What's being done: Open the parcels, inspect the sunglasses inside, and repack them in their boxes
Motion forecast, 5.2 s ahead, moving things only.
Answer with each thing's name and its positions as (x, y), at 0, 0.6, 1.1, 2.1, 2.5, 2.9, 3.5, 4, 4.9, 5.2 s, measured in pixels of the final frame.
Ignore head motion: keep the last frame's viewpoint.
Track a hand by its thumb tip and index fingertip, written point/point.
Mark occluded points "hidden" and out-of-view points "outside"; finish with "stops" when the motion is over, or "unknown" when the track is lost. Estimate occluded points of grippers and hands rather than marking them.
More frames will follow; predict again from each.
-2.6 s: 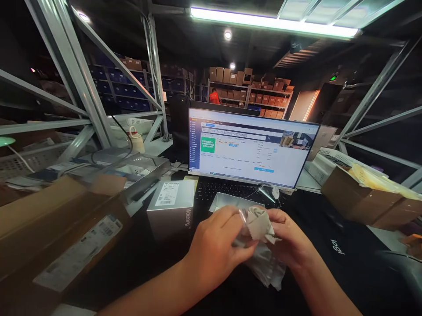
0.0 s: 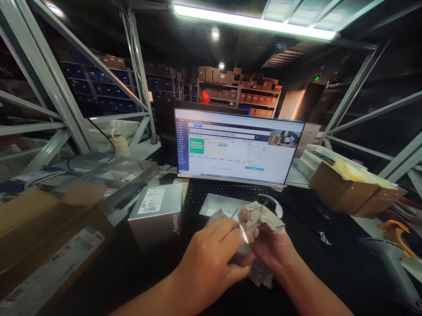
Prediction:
beige cleaning cloth: (262, 219) (267, 231) (274, 214) (278, 218) (284, 210) (335, 264) stops
clear visor lens: (256, 219) (267, 230) (255, 223) (258, 210) (236, 190) (236, 191) (233, 205) (240, 203) (248, 225) (244, 239)
left hand: (243, 248)/(240, 251) (245, 260)/(246, 262) (238, 245)/(242, 245) (234, 237)/(238, 241) (224, 220)/(225, 221) (223, 220)/(225, 220) (241, 244)/(241, 210) (217, 202)/(206, 181) (214, 219)/(216, 220) (216, 240)/(226, 235)
right hand: (255, 218)/(252, 213) (243, 235)/(241, 229) (252, 211)/(249, 214) (264, 215)/(258, 209) (276, 205)/(271, 202) (280, 212)/(271, 204) (267, 202)/(259, 202) (280, 202)/(269, 198) (268, 198)/(266, 199) (248, 211)/(247, 210)

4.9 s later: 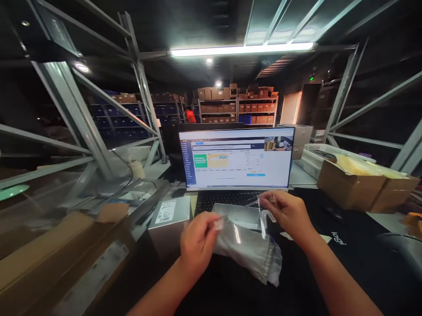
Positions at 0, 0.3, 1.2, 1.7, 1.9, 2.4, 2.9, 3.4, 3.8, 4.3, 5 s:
clear visor lens: (245, 225) (241, 236) (300, 166) (301, 255) (297, 274) (299, 283) (287, 291) (275, 292) (272, 285) (265, 297) (253, 282)
gray drawstring pouch: (251, 250) (251, 250) (251, 250) (246, 247) (243, 250) (241, 252) (240, 252) (248, 276) (245, 246) (234, 245) (231, 252)
left hand: (215, 221)/(218, 223) (216, 236)/(225, 233) (283, 289)/(269, 267) (249, 242)/(245, 256) (251, 253)/(250, 272) (249, 278)/(252, 292) (245, 276)/(247, 294) (248, 259)/(257, 256) (272, 258)/(279, 268) (241, 282)/(230, 296) (225, 290)/outside
right hand: (262, 199)/(261, 201) (245, 212)/(245, 213) (327, 177)/(328, 174) (342, 263)/(326, 255) (332, 295)/(322, 286) (337, 314)/(326, 303) outside/(310, 309) outside/(291, 298) (298, 305)/(284, 291) outside/(271, 314) (276, 309)/(271, 299)

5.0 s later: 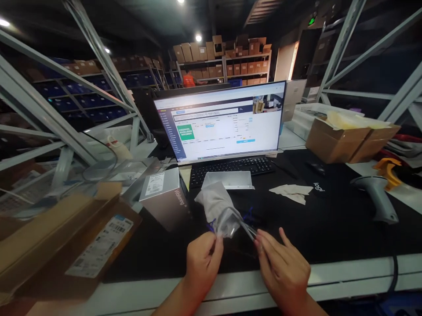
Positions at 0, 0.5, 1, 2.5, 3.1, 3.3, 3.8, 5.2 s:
clear visor lens: (241, 228) (243, 232) (234, 229) (232, 253) (219, 256) (214, 259) hidden hidden
gray drawstring pouch: (218, 208) (217, 221) (215, 226) (211, 240) (202, 249) (202, 256) (210, 257) (218, 268)
left hand: (217, 237)/(216, 256) (226, 246)/(226, 262) (221, 252)/(217, 268) (220, 272)/(217, 291) (212, 283)/(211, 308) (199, 288)/(199, 313) (219, 293)/(222, 278) (208, 287)/(209, 262)
right hand: (260, 243)/(256, 237) (258, 234)/(252, 232) (257, 231)/(248, 230) (244, 261)/(235, 257) (225, 250)/(220, 247) (222, 262)/(218, 260) (234, 267)/(226, 271) (226, 278)/(215, 244)

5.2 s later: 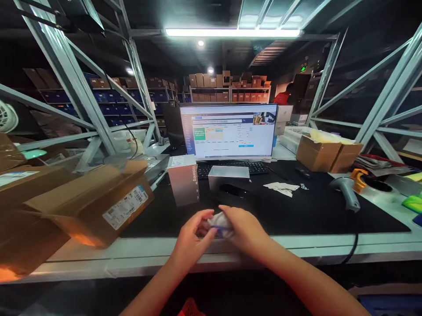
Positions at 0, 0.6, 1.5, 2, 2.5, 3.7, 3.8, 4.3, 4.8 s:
gray drawstring pouch: (220, 225) (279, 187) (246, 195) (233, 199) (233, 201) hidden hidden hidden hidden
black zippered glasses case: (233, 195) (243, 206) (241, 217) (239, 212) (236, 214) (229, 208) (229, 208) (241, 207) (233, 209)
left hand: (213, 227)/(215, 214) (226, 216)/(234, 215) (235, 223)/(230, 209) (231, 218)/(220, 197) (230, 219)/(224, 208) (224, 223)/(219, 186) (225, 225)/(220, 186) (228, 227)/(220, 188) (216, 210)/(215, 211)
right hand: (226, 231)/(219, 207) (267, 193)/(278, 176) (233, 211)/(220, 204) (251, 211)/(249, 202) (248, 224)/(244, 208) (230, 232)/(225, 206) (230, 230)/(223, 200) (253, 215)/(250, 187) (246, 216)/(241, 208)

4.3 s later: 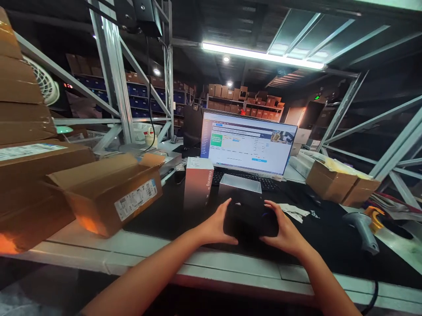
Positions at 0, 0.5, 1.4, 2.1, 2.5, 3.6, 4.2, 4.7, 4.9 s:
black zippered glasses case: (249, 222) (241, 223) (224, 225) (227, 234) (229, 229) (275, 246) (299, 236) stops
silver inner box tray: (241, 186) (241, 186) (241, 186) (241, 186) (241, 186) (241, 186) (243, 186) (249, 214) (242, 222)
left hand: (235, 242)/(231, 198) (224, 221)/(222, 222) (221, 222)/(205, 233) (238, 225)/(230, 222) (230, 227)/(226, 207) (246, 265)/(276, 224) (248, 206)/(250, 188) (242, 223)/(243, 228) (244, 234)/(245, 238)
right hand: (263, 234)/(264, 203) (258, 234)/(252, 224) (229, 240)/(227, 204) (226, 226)/(219, 212) (241, 216)/(234, 222) (295, 208)/(287, 210) (322, 245)/(332, 224) unknown

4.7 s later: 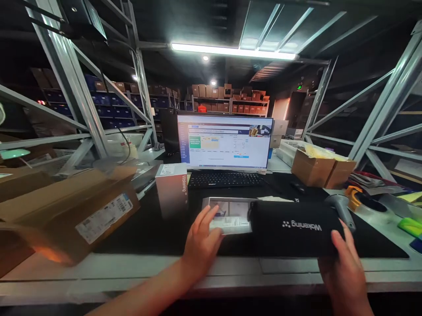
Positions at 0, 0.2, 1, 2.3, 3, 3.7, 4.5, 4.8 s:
black zippered glasses case: (273, 231) (273, 230) (224, 213) (253, 182) (250, 203) hidden hidden hidden
silver inner box tray: (229, 217) (220, 226) (224, 221) (247, 192) (250, 212) hidden hidden hidden
box sleeve with sunglasses picture: (172, 189) (172, 189) (172, 189) hidden (193, 209) (228, 210) (229, 216) (229, 216)
left hand: (217, 228)/(219, 233) (219, 240)/(219, 244) (209, 234)/(211, 231) unknown

